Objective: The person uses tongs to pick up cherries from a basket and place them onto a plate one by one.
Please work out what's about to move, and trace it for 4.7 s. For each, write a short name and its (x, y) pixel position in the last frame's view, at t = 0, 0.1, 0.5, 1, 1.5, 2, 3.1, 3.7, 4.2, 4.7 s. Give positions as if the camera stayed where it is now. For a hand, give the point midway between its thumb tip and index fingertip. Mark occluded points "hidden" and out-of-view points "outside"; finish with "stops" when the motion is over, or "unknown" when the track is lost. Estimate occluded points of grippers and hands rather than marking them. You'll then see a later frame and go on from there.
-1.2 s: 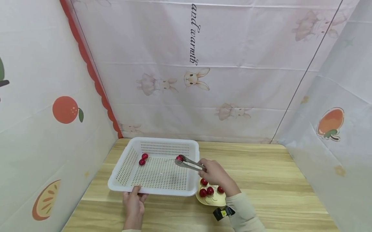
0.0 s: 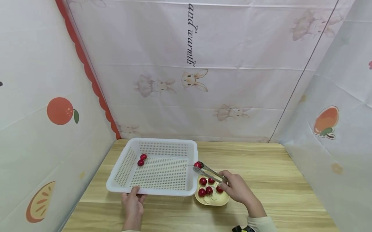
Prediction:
metal tongs: (210, 173) (212, 174) (219, 177) (225, 183) (229, 186) (229, 187) (220, 178) (202, 170) (190, 159) (177, 161)
red cherry: (198, 166) (200, 166) (208, 169) (215, 175) (219, 178) (219, 180) stops
right hand: (216, 179) (218, 180) (225, 184) (231, 190) (233, 193) (233, 194) (227, 187) (209, 176) (194, 165) (185, 166)

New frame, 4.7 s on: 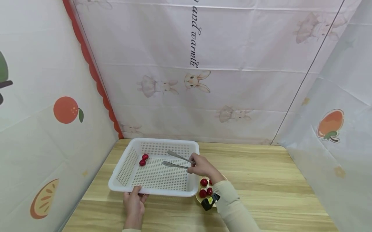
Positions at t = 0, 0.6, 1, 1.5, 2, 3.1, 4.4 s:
metal tongs: (179, 161) (171, 160) (165, 161) (158, 163) (153, 164) (150, 166) (155, 163)
red cherry: (145, 157) (145, 157) (145, 157) (145, 157) (145, 157) (145, 157) (157, 165)
right hand: (186, 166) (175, 164) (169, 166) (162, 167) (157, 168) (153, 170) (159, 166)

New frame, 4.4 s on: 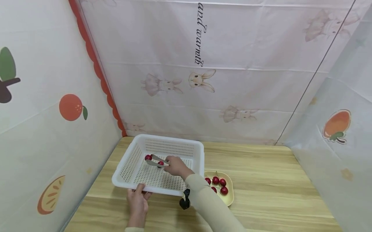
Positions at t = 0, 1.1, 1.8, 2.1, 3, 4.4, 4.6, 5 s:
metal tongs: (158, 162) (168, 165) (177, 167) (181, 167) (202, 172) (230, 192) (231, 195) (234, 197)
red cherry: (148, 158) (156, 160) (163, 162) (168, 162) (188, 165) (216, 183) (216, 186) (221, 189)
red cherry: (160, 164) (163, 175) stops
right hand: (163, 165) (173, 169) (181, 171) (187, 172) (208, 179) (236, 200) (236, 203) (239, 205)

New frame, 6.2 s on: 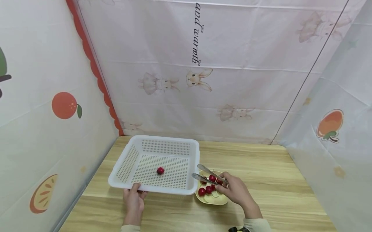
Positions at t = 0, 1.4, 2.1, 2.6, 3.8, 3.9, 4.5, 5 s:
metal tongs: (209, 177) (179, 164) (172, 167) (170, 168) (172, 169) (173, 169) (173, 168) (172, 165)
red cherry: (160, 171) (160, 171) (160, 171) (160, 171) (165, 170) (166, 170) (167, 167) (165, 164)
right hand: (215, 183) (184, 166) (177, 167) stops

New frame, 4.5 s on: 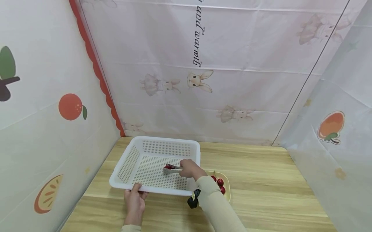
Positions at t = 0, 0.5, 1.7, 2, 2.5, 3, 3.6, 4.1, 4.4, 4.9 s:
metal tongs: (174, 169) (173, 166) (187, 171) (193, 172) (202, 176) (214, 181) (225, 191) (228, 198) stops
red cherry: (168, 168) (166, 165) (175, 167) (181, 167) (191, 170) (201, 173) (212, 182) (217, 189) (217, 191) (217, 192)
right hand: (178, 172) (178, 170) (193, 176) (199, 178) (208, 184) (219, 189) (230, 201) (234, 207) stops

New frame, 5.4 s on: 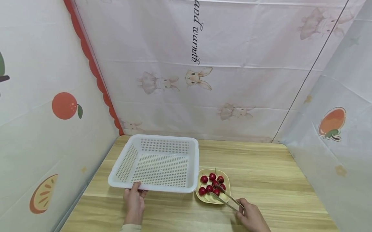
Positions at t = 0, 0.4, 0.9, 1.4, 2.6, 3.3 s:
metal tongs: (227, 198) (230, 194) (233, 190) (241, 190) (255, 191) (254, 192)
left hand: (134, 178) (134, 179) (139, 182) (142, 186) (154, 194) (158, 200)
right hand: (232, 207) (235, 203) (237, 200) (245, 201) (258, 202) (256, 202)

